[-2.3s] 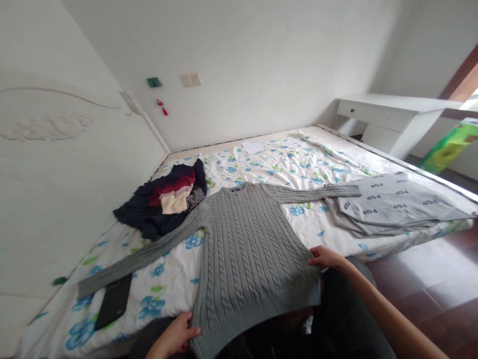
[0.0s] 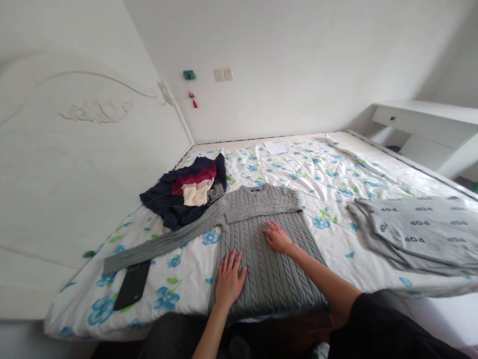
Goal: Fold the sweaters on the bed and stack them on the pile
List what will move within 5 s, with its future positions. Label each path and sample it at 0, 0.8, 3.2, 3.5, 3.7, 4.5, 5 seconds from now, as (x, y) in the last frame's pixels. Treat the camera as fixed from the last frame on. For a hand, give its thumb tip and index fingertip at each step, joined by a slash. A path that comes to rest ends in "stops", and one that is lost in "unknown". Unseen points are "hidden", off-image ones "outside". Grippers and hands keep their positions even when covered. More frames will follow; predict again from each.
left hand: (243, 267)/(241, 253) (232, 232)/(230, 223) (237, 231)/(233, 220) (237, 231)/(232, 221) (237, 231)/(232, 221) (234, 231)/(234, 223) (234, 225)/(237, 222)
right hand: (269, 238)/(262, 230) (300, 213)/(299, 212) unknown

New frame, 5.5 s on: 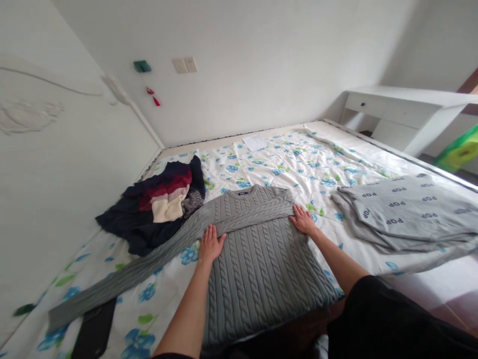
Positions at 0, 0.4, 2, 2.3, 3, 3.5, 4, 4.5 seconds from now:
left hand: (224, 233)/(215, 226) (202, 257)/(198, 251) (211, 244)/(214, 234) (214, 232)/(215, 225) (202, 231)/(204, 228) (209, 235)/(210, 230) (209, 238)/(209, 236) (210, 238)/(210, 237)
right hand: (291, 216)/(293, 206) (301, 227)/(306, 215) (295, 211)/(294, 210) (280, 188)/(281, 186) (280, 184)/(280, 180) (292, 202)/(295, 201) stops

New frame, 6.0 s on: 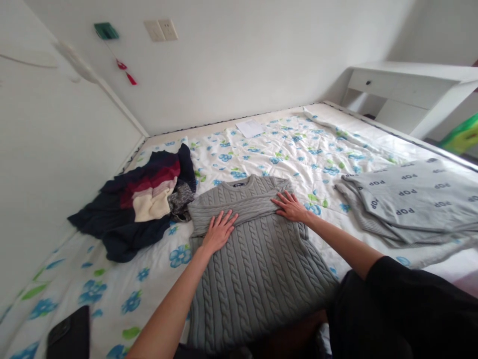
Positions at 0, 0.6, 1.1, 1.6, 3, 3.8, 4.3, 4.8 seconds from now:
left hand: (233, 226)/(237, 215) (236, 211)/(236, 202) (207, 220)/(199, 212) (200, 233)/(192, 228) unknown
right hand: (277, 210)/(273, 198) (260, 205)/(259, 193) (285, 199)/(285, 190) (292, 207)/(295, 197) (315, 259)/(325, 255) (325, 264)/(335, 259) (310, 238)/(319, 240) (314, 248)/(320, 245)

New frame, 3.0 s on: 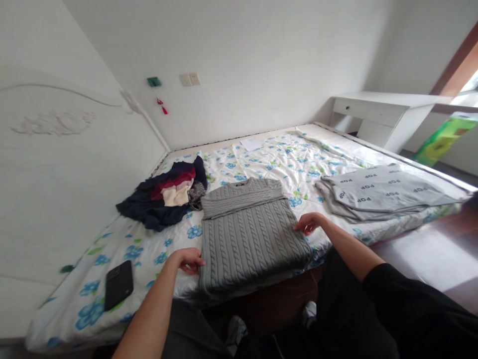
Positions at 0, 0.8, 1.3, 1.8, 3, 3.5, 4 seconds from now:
right hand: (292, 233)/(300, 231) (299, 236)/(307, 233) (290, 220)/(297, 221) (292, 226)/(297, 225) (303, 246)/(310, 241) (306, 242)/(310, 239) (304, 250)/(315, 247)

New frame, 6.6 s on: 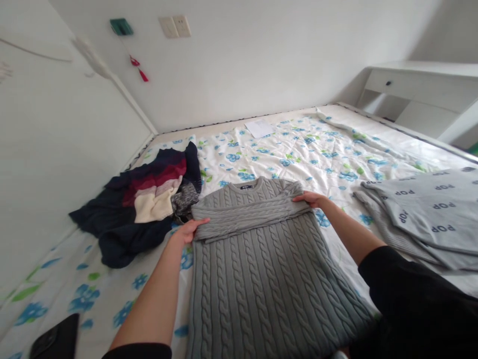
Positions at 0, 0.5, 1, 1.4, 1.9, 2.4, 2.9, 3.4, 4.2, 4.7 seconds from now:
grey cable-knit sweater: (260, 261) (259, 229) (264, 268) (267, 271) (266, 268) (269, 267) (267, 269) (268, 269) (264, 261) (263, 265)
left hand: (214, 219)/(210, 218) (187, 198)/(184, 186) (186, 302)/(182, 291) (213, 350)/(201, 332) (201, 329)/(187, 323) (203, 302)/(187, 309) (229, 331)/(228, 313) (251, 342)/(252, 333) (211, 247)/(204, 245) (217, 233)/(211, 234)
right hand: (290, 201)/(291, 199) (307, 171)/(308, 165) (336, 244)/(331, 238) (327, 272)/(336, 266) unknown

